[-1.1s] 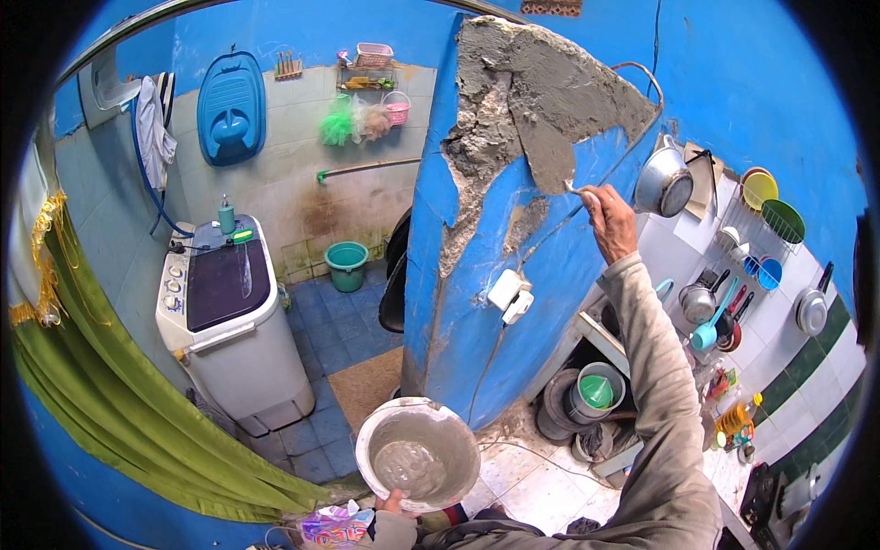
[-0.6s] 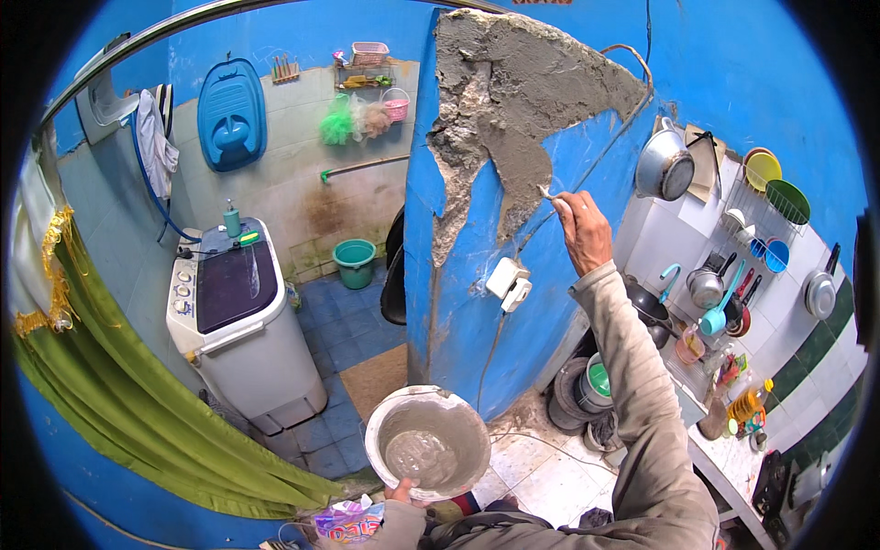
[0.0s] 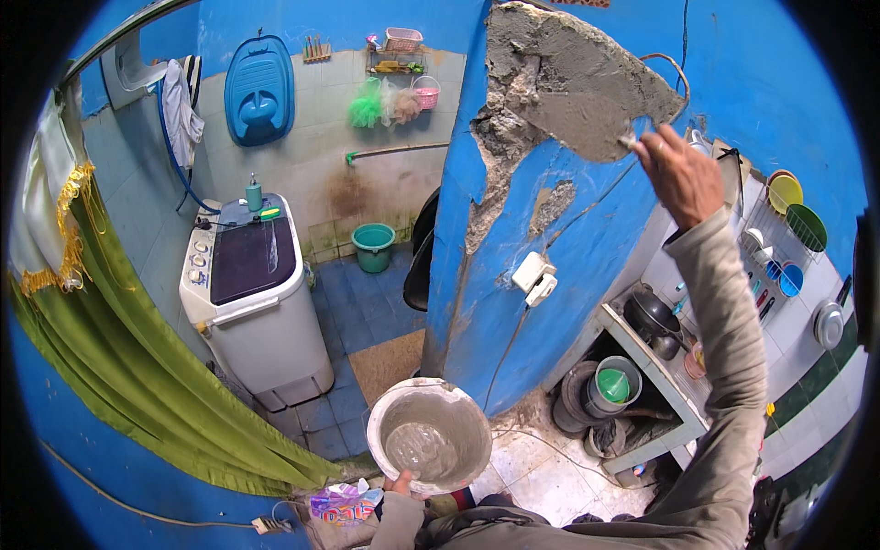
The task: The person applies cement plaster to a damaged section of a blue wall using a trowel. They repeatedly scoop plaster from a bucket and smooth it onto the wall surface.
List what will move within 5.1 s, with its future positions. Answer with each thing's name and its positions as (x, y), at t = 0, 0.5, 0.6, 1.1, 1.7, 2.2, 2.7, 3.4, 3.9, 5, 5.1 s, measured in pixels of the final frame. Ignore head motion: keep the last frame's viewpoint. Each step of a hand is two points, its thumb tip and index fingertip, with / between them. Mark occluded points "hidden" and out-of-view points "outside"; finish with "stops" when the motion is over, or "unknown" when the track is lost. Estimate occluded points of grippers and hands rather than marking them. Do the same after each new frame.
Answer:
metal plastering trowel: (594, 131) (593, 120) (595, 115) (596, 108) (553, 194) (554, 175) (545, 197) (549, 180) (547, 185) (471, 419) (463, 432)
left hand: (413, 475)/(403, 461) (416, 474)/(409, 459) (416, 473)/(410, 459) (418, 472)/(415, 460) (418, 472)/(413, 460) (411, 472)/(406, 461) (401, 473)/(398, 463) (393, 476)/(391, 464) (393, 478)/(390, 465) (421, 474)/(401, 448) (423, 475)/(399, 445)
right hand: (637, 150)/(653, 150) (645, 137)/(653, 133) (642, 134)/(650, 129) (644, 130)/(650, 122) (577, 241)/(580, 237) (572, 218)/(578, 216) (558, 242)/(558, 251) (565, 216)/(566, 222) (561, 226)/(562, 231) (506, 416)/(502, 407) (501, 428)/(495, 419)

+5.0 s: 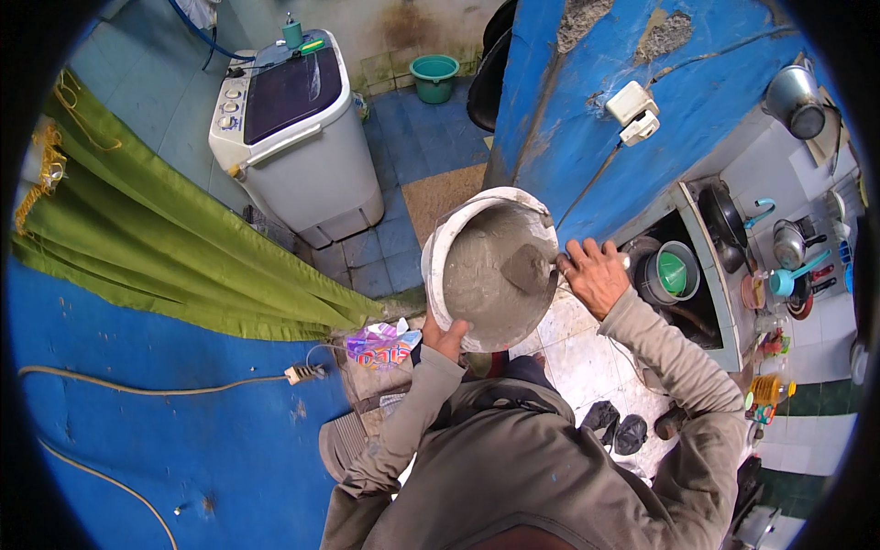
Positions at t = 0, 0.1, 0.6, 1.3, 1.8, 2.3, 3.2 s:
metal plastering trowel: (532, 268) (520, 282) (493, 303) (527, 266) (648, 187) hidden hidden
white bucket of cement plaster: (491, 271) (493, 270) (488, 271) (475, 257) (492, 262) (485, 267) (505, 257)
left hand: (464, 326)/(446, 291) (466, 327)/(445, 287) (463, 322)/(433, 270) (446, 308)/(434, 292) (458, 310)/(454, 288) (454, 314)/(448, 293) (471, 300)/(476, 287)
right hand: (573, 273)/(570, 261) (564, 286)/(559, 274) (524, 321)/(524, 305) (555, 303)/(560, 293) (681, 235)/(685, 217) (819, 115)/(796, 92) unknown

